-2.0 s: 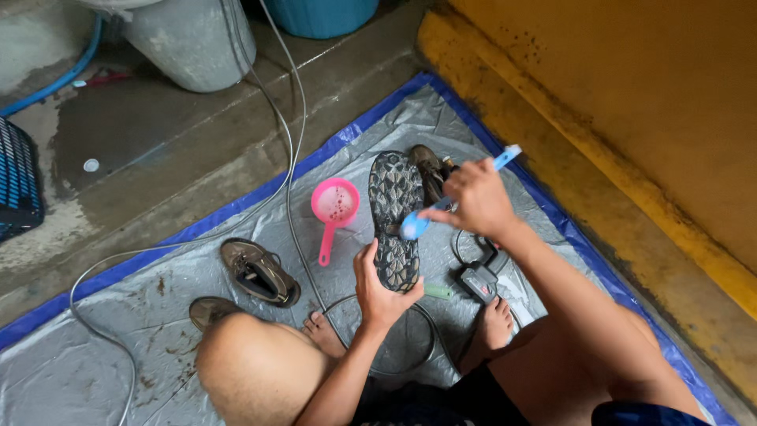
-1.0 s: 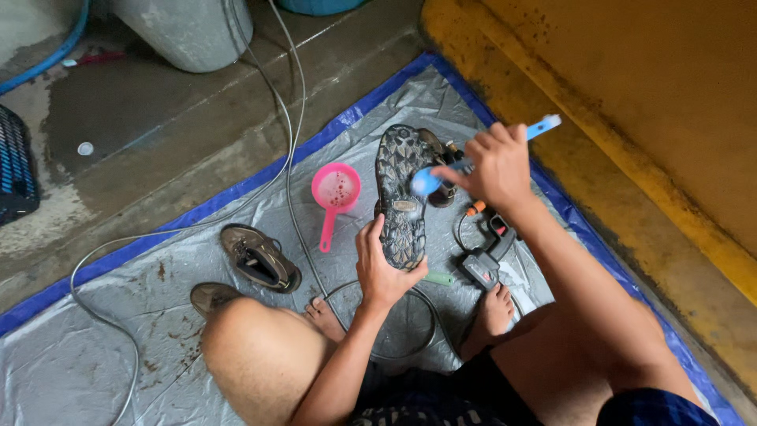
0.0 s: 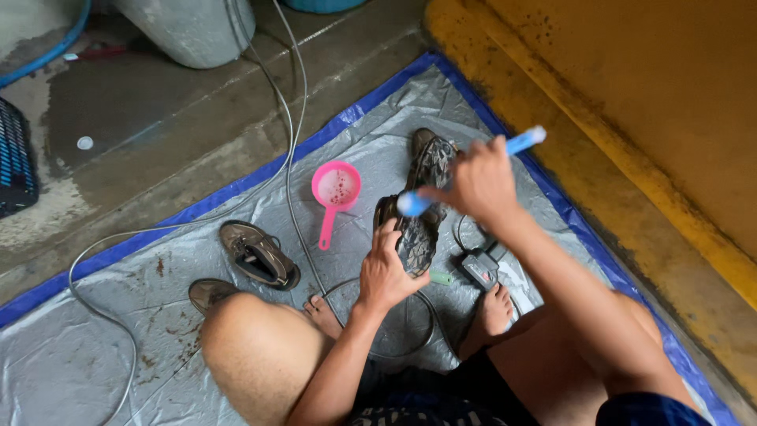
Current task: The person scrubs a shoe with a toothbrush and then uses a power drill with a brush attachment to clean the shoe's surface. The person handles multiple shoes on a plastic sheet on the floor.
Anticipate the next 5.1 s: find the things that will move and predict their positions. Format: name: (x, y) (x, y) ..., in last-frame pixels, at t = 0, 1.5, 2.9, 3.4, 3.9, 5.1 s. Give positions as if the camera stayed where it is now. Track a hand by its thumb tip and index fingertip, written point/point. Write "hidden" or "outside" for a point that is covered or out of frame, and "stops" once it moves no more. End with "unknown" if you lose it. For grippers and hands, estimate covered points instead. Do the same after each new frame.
brown hiking shoe with black tread: (420, 207) (408, 196) (389, 191) (399, 192) (403, 196) (381, 195)
blue long-handled scrub brush: (472, 172) (463, 183) (467, 181) (458, 176) (454, 175) (462, 187)
left hand: (424, 271)/(400, 234) (421, 260)/(376, 216) (412, 249)/(362, 214) (416, 253)/(371, 214) (418, 258)/(375, 218) (406, 248)/(357, 216)
right hand: (425, 193)/(465, 182) (419, 203)/(454, 190) (423, 198)/(460, 191) (409, 193)/(450, 185) (406, 192)/(444, 185) (419, 207)/(455, 194)

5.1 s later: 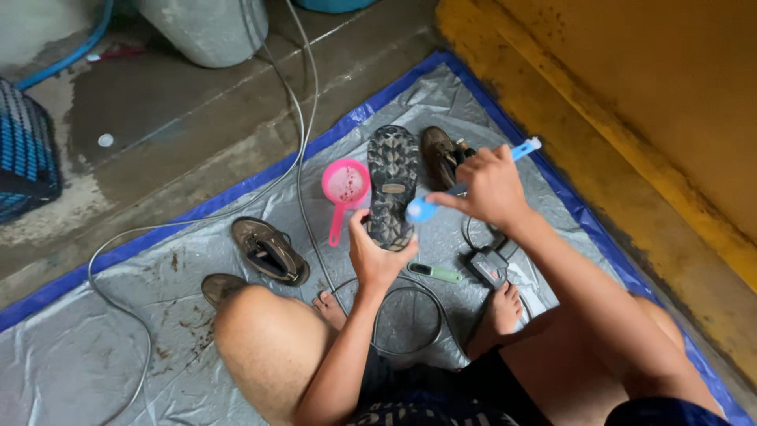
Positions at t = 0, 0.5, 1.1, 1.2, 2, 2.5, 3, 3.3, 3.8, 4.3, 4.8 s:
brown hiking shoe with black tread: (392, 188) (398, 187) (405, 199) (410, 205) (411, 190) (392, 207) (408, 218) (403, 235) (408, 247) stops
blue long-handled scrub brush: (473, 181) (457, 198) (461, 184) (431, 199) (440, 173) (425, 188) (442, 207) (453, 215) (452, 208) (443, 216) (452, 219)
left hand: (415, 242)/(367, 209) (416, 244)/(371, 207) (417, 247)/(381, 202) (420, 253)/(390, 204) (442, 237)/(382, 180) (419, 214)/(368, 189) (423, 225)/(388, 198) (417, 238)/(388, 215) (420, 252)/(392, 228) (421, 251)/(396, 230) (422, 251)/(397, 224)
right hand: (429, 200)/(466, 188) (415, 222)/(449, 209) (439, 234)/(447, 187) (430, 243)/(405, 185) (403, 197)/(434, 173) (421, 180)/(418, 200) (434, 196)/(433, 210) (433, 211)/(436, 210) (421, 207)/(438, 207) (413, 222)/(428, 220) (424, 215)/(437, 217)

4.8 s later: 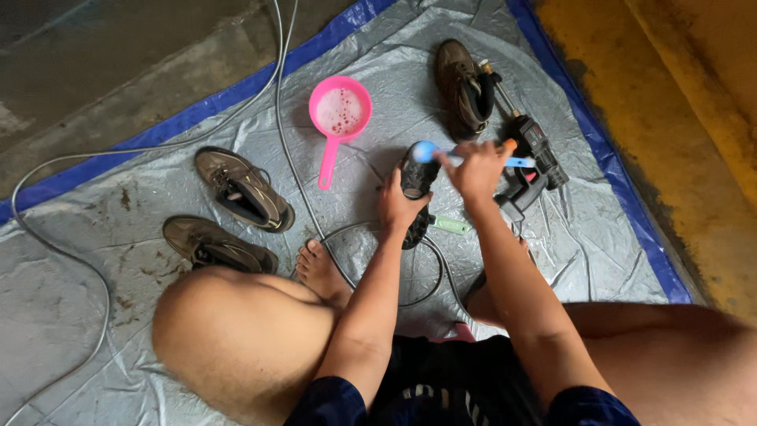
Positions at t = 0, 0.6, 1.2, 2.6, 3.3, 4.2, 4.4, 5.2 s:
brown hiking shoe with black tread: (416, 195) (406, 192) (400, 191) (407, 185) (407, 181) stops
blue long-handled scrub brush: (473, 159) (472, 156) (458, 172) (409, 183) (419, 219) (418, 209) (424, 215) (403, 179)
left hand: (431, 195)/(401, 162) (420, 189)/(388, 165) (414, 191)/(379, 165) (408, 193)/(381, 165) (410, 208)/(386, 174) stops
right hand: (438, 152)/(454, 155) (437, 158)/(457, 158) (419, 178)/(444, 176) (398, 168)/(400, 173) (413, 220)/(404, 197) (410, 207)/(410, 208) (421, 217)/(407, 195) (390, 171)/(392, 152)

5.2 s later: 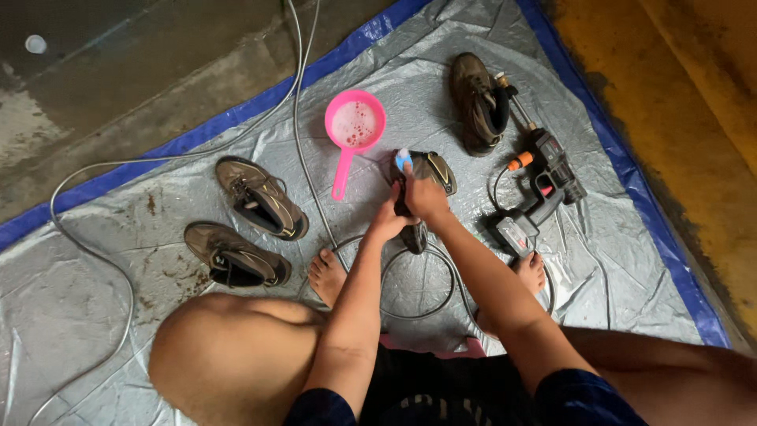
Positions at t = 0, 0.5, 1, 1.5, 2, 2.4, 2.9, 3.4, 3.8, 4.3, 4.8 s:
brown hiking shoe with black tread: (421, 192) (419, 194) (421, 193) (425, 193) (426, 195) (426, 159) (429, 161) (427, 159) (429, 159) stops
blue long-handled scrub brush: (418, 193) (422, 185) (420, 186) (436, 231) (434, 224) (433, 190) (434, 220) (434, 225) (434, 249) (432, 249) (442, 231)
left hand: (420, 219)/(400, 183) (423, 220)/(400, 182) (426, 222)/(402, 184) (416, 223)/(404, 189) (429, 260)/(404, 195) (426, 216)/(407, 173) (422, 220)/(408, 179) (420, 218)/(405, 180) (414, 218)/(407, 180) (421, 187)/(403, 173) (417, 183)/(409, 175)
right hand: (405, 185)/(407, 165) (405, 178)/(407, 158) (410, 180)/(405, 160) (429, 235)/(420, 211) (423, 225)/(417, 203) (420, 184)/(414, 167) (425, 221)/(421, 195) (426, 224)/(423, 198) (428, 250)/(423, 220) (422, 244)/(422, 217) (433, 230)/(430, 203)

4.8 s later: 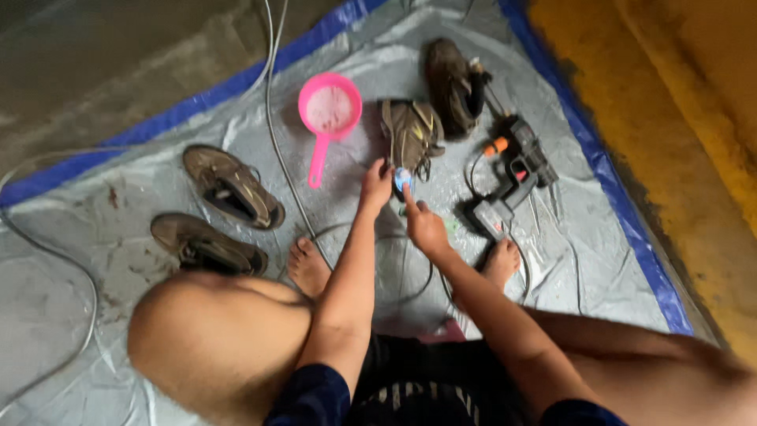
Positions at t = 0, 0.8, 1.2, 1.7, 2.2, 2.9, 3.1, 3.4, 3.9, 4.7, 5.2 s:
brown hiking shoe with black tread: (409, 140) (399, 134) (386, 152) (377, 149) (381, 149) (376, 149) (375, 151) (375, 149) (380, 147) stops
blue long-handled scrub brush: (418, 213) (446, 187) (428, 140) (436, 175) (435, 182) (462, 143) (460, 141) (470, 132) (474, 126) (469, 130) (462, 137)
left hand: (392, 165)/(384, 157) (398, 164)/(398, 162) (408, 169)/(390, 143) (396, 148)/(381, 105) (400, 147)/(385, 103) (406, 158)/(399, 116) (404, 159)/(396, 118) (405, 161)/(399, 124) (411, 160)/(406, 124) (416, 160)/(407, 120) (412, 146)/(392, 104)
right hand: (409, 212)/(405, 184) (422, 177)/(460, 155) (412, 142)/(423, 105) (419, 167)/(410, 147) (418, 169)/(410, 150) (446, 148)/(424, 139) (443, 149)/(418, 142) (449, 144)/(426, 136) (453, 138)/(424, 130) (448, 145)/(421, 145) (435, 142)/(409, 138)

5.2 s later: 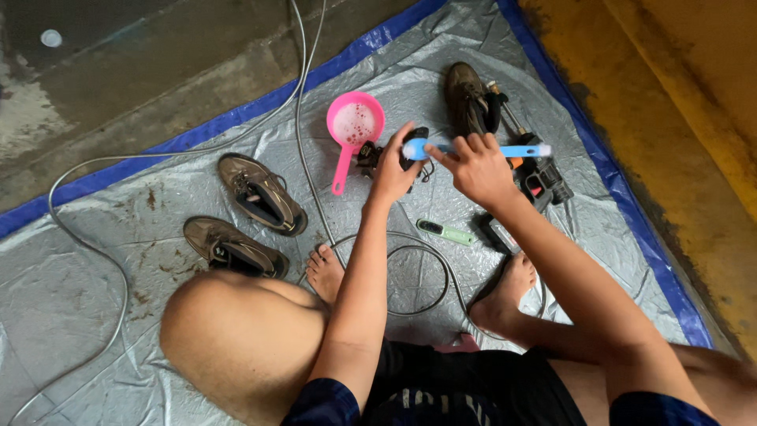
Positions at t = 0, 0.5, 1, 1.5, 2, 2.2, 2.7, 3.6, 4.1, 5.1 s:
brown hiking shoe with black tread: (399, 157) (398, 158) (425, 165) (426, 166) (427, 162) (424, 166) (420, 174) (444, 168) (416, 193) (416, 196)
blue long-handled scrub brush: (477, 150) (493, 145) (469, 175) (465, 177) (471, 193) (465, 197) (464, 213) (464, 217) (422, 213) (430, 173)
left hand: (429, 160)/(412, 121) (427, 167)/(416, 138) (418, 174)/(421, 148) (410, 176)/(417, 154) (412, 170)/(398, 162) (409, 169)/(376, 146) (418, 179)/(375, 163) (445, 198)/(432, 186) (405, 222)/(391, 192) (408, 221)/(393, 184)
right hand: (452, 155)/(427, 151) (469, 151)/(447, 138) (450, 177)/(440, 159) (445, 179)/(431, 172) (467, 189)/(465, 172) (462, 189)/(460, 175) (455, 206)/(454, 191) (456, 205)/(455, 191) (412, 210)/(408, 184) (421, 161)/(411, 148)

